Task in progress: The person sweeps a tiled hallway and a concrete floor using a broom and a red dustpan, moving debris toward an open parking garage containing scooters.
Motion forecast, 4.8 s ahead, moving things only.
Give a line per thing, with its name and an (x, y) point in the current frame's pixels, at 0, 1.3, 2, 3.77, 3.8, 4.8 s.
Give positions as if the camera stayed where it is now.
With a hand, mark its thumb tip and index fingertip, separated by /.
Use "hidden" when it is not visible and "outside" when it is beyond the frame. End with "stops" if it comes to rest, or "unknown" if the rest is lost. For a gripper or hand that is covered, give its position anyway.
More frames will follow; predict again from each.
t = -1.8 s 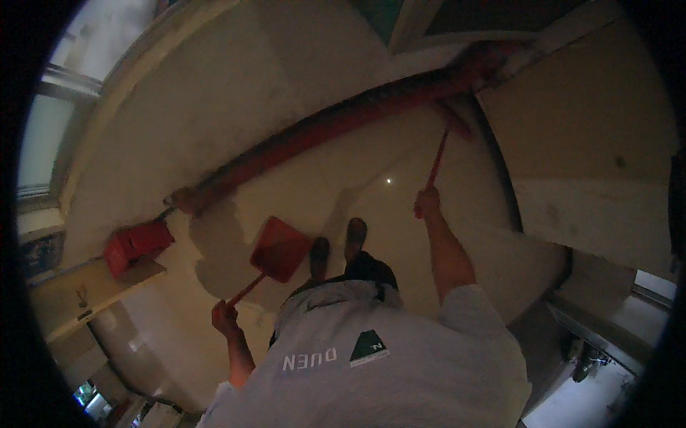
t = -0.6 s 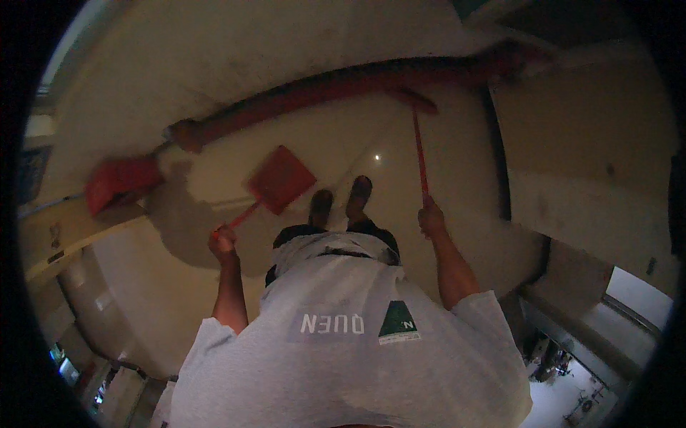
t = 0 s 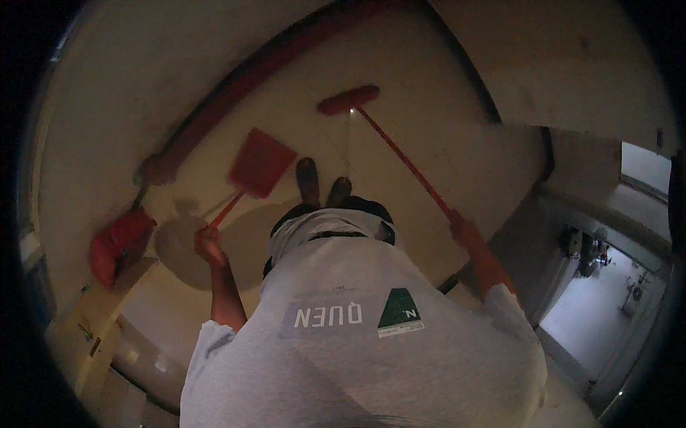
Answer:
red long-handled broom: (372, 123) (403, 235) (402, 134) (487, 80) (487, 83) (498, 219)
red long-handled dustpan: (260, 165) (291, 182) (308, 168) (408, 99) (409, 99) (476, 110)
left hand: (207, 227)/(205, 226) (199, 216)/(201, 215) (218, 191)/(222, 197) (358, 72)/(348, 68) (361, 70)/(351, 69) (448, 51)/(443, 56)
right hand: (453, 224)/(452, 210) (438, 330)/(442, 318) (439, 237)/(440, 221) (505, 148)/(502, 139) (505, 151)/(502, 142) (490, 293)/(488, 290)

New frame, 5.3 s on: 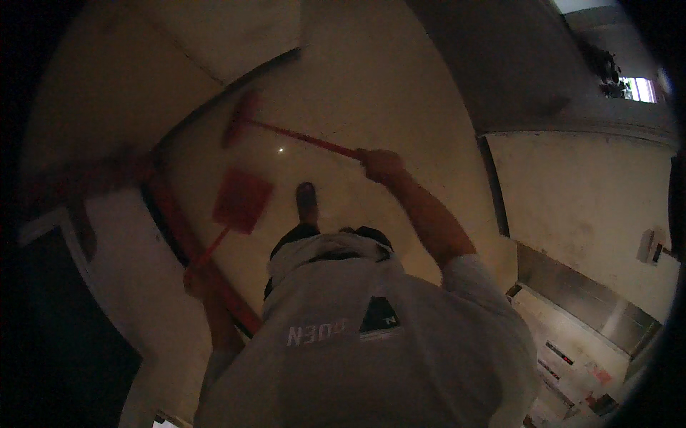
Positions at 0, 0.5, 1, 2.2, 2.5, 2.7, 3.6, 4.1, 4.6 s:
red long-handled broom: (270, 127) (374, 154) (332, 162) (420, 269) (390, 282) (404, 265) (401, 296) (469, 271) (439, 307)
red long-handled dustpan: (242, 200) (241, 197) (241, 202) (356, 219) (355, 217) (351, 227) (356, 217) (386, 241) (396, 250)
left hand: (197, 267)/(195, 263) (196, 255)/(194, 257) (185, 278)/(179, 277) (268, 254)/(263, 254) (262, 224)/(266, 225) (265, 226)/(268, 226) (289, 212)/(288, 214) (329, 233)/(325, 235) (346, 252)/(343, 246)
right hand: (371, 167)/(362, 154) (469, 235)/(468, 223) (448, 238)/(445, 224) (411, 368)/(415, 361) (368, 376)/(374, 368) (380, 352)/(387, 342) (361, 376)/(365, 370) (439, 317)/(439, 314) (413, 381)/(416, 375)

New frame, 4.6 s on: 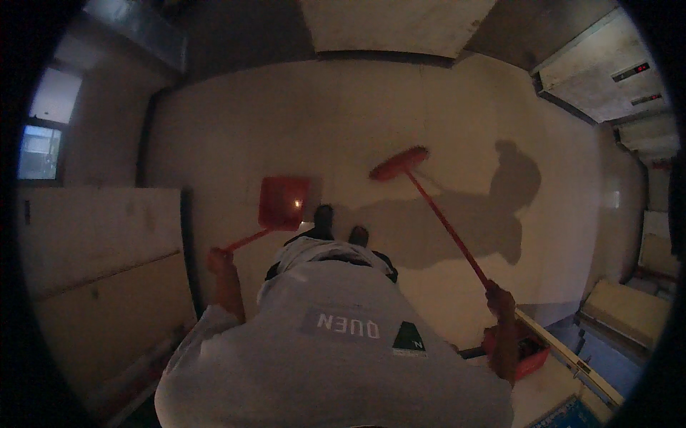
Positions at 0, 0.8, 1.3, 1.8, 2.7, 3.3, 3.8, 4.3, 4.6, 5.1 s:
red long-handled broom: (420, 190) (379, 98) (345, 86) (340, 104) (342, 69) (242, 84) (275, 108) (231, 120) (253, 145) (218, 142)
red long-handled dustpan: (283, 204) (281, 187) (290, 202) (300, 204) (277, 205) (261, 208) (261, 220) (244, 229) (241, 239) (242, 244)
left hand: (228, 249)/(221, 248) (232, 247)/(230, 250) (271, 270)/(265, 276) (296, 278)/(289, 285) (288, 287)/(288, 290) (275, 300)/(279, 301) (281, 299)/(285, 298) (266, 298)/(271, 299) (269, 305)/(273, 305) (267, 302)/(265, 305)
right hand: (490, 295)/(491, 283) (485, 136)/(476, 127) (462, 100)/(452, 93) (456, 112)/(443, 105) (450, 42)/(443, 42) (304, 42)/(309, 46) (389, 65)/(376, 62) (314, 89)/(310, 89) (356, 93)/(344, 92) (300, 107)/(290, 107)

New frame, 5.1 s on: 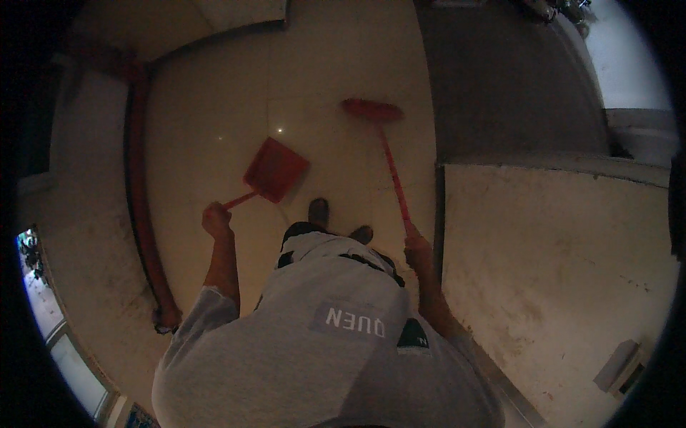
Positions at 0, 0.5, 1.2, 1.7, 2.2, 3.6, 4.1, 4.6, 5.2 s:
red long-handled broom: (384, 140) (357, 121) (410, 100) (407, 71) (381, 8) outside outside (368, 18) outside
red long-handled dustpan: (274, 171) (270, 159) (273, 132) (295, 68) (279, 55) (259, 45) (261, 45) (263, 38) (274, 40)
left hand: (221, 210)/(218, 211) (202, 218)/(202, 219) (204, 182)/(206, 190) (224, 111)/(221, 109) (237, 92)/(233, 94) (231, 94)/(232, 98) (226, 94)/(222, 97) (217, 79)/(216, 83) (217, 78)/(213, 77)
right hand: (409, 241)/(411, 228) (458, 196)/(451, 182) (495, 153)/(493, 143) (456, 147)/(454, 145) (453, 67)/(453, 74) outside (371, 1)/(371, 1) (451, 59)/(447, 50) outside

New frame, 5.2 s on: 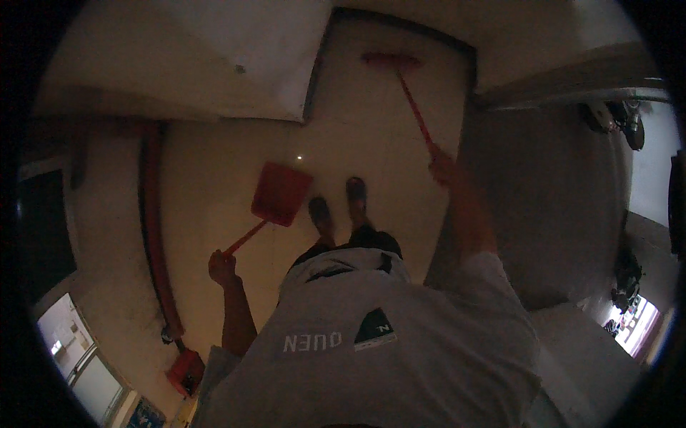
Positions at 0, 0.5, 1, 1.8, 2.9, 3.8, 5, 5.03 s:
red long-handled broom: (405, 88) (412, 185) (461, 74) (432, 211) (411, 250) (414, 218) stops
red long-handled dustpan: (281, 194) (292, 182) (296, 181) (295, 186) (293, 200) (303, 188) (278, 200) (280, 199)
left hand: (224, 252)/(219, 251) (238, 232)/(235, 234) (228, 245)/(226, 249) (224, 219)/(221, 217) (232, 227)/(232, 230) (243, 227)/(242, 226) (222, 235)/(220, 231) (222, 233)/(219, 228)
right hand: (433, 169)/(433, 152) (431, 314)/(438, 297) (479, 168)/(482, 156) (404, 317)/(410, 310) (391, 338)/(394, 331) (437, 331)/(443, 317) (471, 310)/(475, 302) (472, 313)/(476, 305)

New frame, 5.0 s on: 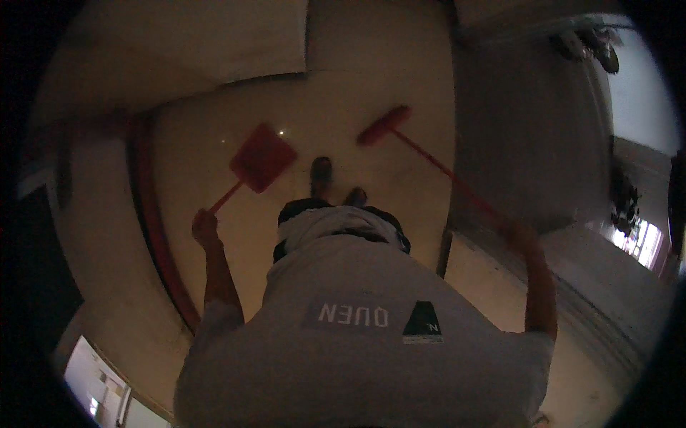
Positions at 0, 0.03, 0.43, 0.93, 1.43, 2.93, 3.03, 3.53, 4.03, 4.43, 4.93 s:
red long-handled broom: (411, 143) (413, 145) (391, 141) (447, 204) (435, 224) (439, 237) (438, 243) (428, 220) (430, 220) (427, 267) (414, 202)
red long-handled dustpan: (263, 158) (265, 157) (283, 147) (328, 141) (368, 153) (406, 186) (404, 185) (406, 182) (398, 177) (387, 157) (389, 159)
left hand: (208, 214)/(205, 210) (207, 211)/(204, 207) (204, 187)/(202, 182) (244, 147)/(242, 145) (313, 125)/(307, 120) (405, 166)/(400, 160) (402, 165)/(398, 158) (405, 162)/(399, 155) (394, 153)/(391, 145) (371, 126)/(367, 120) (383, 136)/(379, 135)
right hand: (504, 231)/(505, 222) (505, 234)/(506, 226) (471, 228)/(468, 213) (475, 300)/(478, 284) (398, 302)/(409, 289) (366, 329)/(372, 317) (366, 315)/(376, 305) (372, 327)/(375, 313) (382, 322)/(383, 306) (370, 323)/(379, 317) (369, 306)/(370, 290)

